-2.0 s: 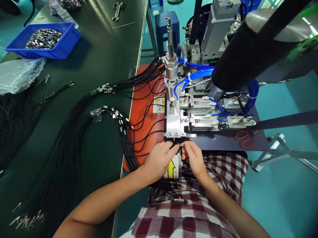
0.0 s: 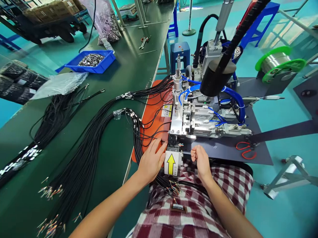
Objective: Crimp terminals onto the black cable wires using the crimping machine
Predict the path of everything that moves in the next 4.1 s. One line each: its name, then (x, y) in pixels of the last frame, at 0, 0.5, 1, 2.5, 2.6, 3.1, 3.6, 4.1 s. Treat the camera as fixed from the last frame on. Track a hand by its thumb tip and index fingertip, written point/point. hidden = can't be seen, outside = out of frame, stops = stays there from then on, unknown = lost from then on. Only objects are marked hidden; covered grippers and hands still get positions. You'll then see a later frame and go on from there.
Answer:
black cable with colored wire ends: hidden hidden (155, 171) (181, 151) stops
left hand: (164, 153)/(167, 143) (161, 134)/(167, 129) (155, 171)/(157, 174) (183, 153)/(180, 155) (182, 152)/(183, 155) (181, 149)/(182, 156) (180, 147)/(181, 150) (184, 150)/(182, 150)
right hand: (198, 145)/(193, 150) (197, 151)/(194, 156) (197, 158)/(197, 165) (189, 149)/(186, 150) (190, 147)/(186, 147) (183, 150)/(184, 152) (180, 153)/(182, 158) (182, 152)/(183, 156)

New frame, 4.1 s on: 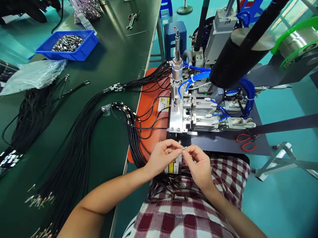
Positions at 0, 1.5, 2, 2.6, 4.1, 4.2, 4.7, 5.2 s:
black cable with colored wire ends: (182, 149) (185, 164) (183, 152) stops
left hand: (186, 150)/(183, 150) (188, 167)/(185, 166) (183, 150)/(180, 153) (185, 153)/(183, 154) (186, 152)/(181, 154) stops
right hand: (183, 151)/(185, 156) (186, 158)/(188, 164) (188, 151)/(188, 152) (187, 152)/(188, 156) (186, 148)/(186, 154) (188, 148)/(185, 152) (185, 151)/(186, 156) (184, 149)/(184, 152)

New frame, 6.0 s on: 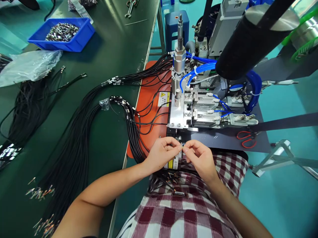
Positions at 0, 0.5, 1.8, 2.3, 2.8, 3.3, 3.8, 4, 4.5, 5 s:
black cable with colored wire ends: (182, 146) (181, 145) (179, 146) (180, 138) stops
left hand: (186, 147)/(180, 150) (185, 144)/(180, 148) (180, 147)/(180, 145) (171, 142)/(178, 138) (171, 141)/(178, 138) (172, 142)/(177, 138) stops
right hand: (183, 148)/(184, 150) (183, 148)/(184, 149) (185, 144)/(187, 148) (181, 136)/(183, 140) stops

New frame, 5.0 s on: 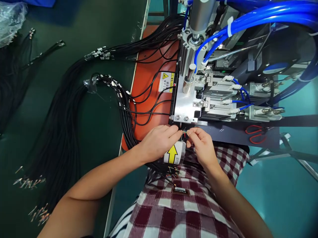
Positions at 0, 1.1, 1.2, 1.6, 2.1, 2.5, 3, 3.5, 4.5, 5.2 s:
black cable with colored wire ends: (183, 132) (184, 132) (184, 131) (183, 131) (183, 132) (183, 131) (183, 131) (182, 132) (182, 132) (170, 129)
left hand: (177, 137)/(181, 133) (176, 138)/(181, 133) (176, 138)/(181, 133) (177, 138)/(181, 133) (176, 137)/(181, 133) (176, 137)/(181, 133) (173, 137)/(179, 134) (173, 138)/(177, 136) (174, 138)/(180, 132) (166, 145)/(173, 130)
right hand: (187, 130)/(187, 135) (190, 131)/(189, 134) (191, 130)/(189, 131) (190, 133)/(188, 134) (190, 131)/(189, 134) (188, 129)/(187, 131) (190, 129)/(189, 133) (188, 137)/(186, 139) (187, 128)/(187, 135) (189, 128)/(188, 135)

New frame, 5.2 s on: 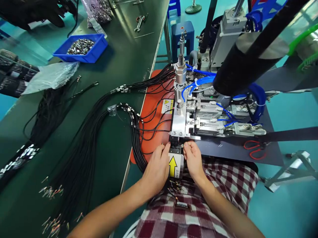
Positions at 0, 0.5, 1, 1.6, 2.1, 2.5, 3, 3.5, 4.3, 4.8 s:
black cable with colored wire ends: (169, 143) (152, 138) hidden hidden hidden hidden hidden hidden hidden hidden
black cable with colored wire ends: hidden hidden hidden hidden hidden hidden (149, 167) (183, 161) (187, 157) (184, 155)
left hand: (166, 158)/(172, 144) (162, 150)/(166, 141) (160, 140)/(165, 130) (118, 120)/(117, 110) (119, 104)/(120, 103) (137, 144)/(141, 145) (149, 165)/(153, 168) (181, 166)/(190, 159) (187, 160)/(187, 160) (185, 158)/(188, 155)
right hand: (185, 142)/(185, 149) (184, 142)/(185, 150) (198, 150)/(194, 152) (205, 155)/(203, 161) unknown

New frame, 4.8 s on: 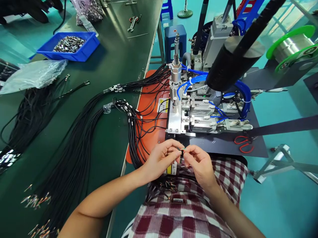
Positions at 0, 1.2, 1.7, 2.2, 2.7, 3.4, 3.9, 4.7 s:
black cable with colored wire ends: (181, 151) (180, 153) (180, 152) (181, 151) (177, 149) (177, 143) stops
left hand: (182, 152)/(185, 150) (182, 151)/(179, 153) (182, 151)/(179, 152) (183, 152)/(180, 152) (179, 149)/(177, 149) (171, 146)/(175, 143) stops
right hand: (183, 152)/(184, 153) (182, 156)/(182, 158) (181, 153)/(182, 155) (183, 151)/(183, 155) (182, 148)/(184, 153) (180, 142)/(181, 145) stops

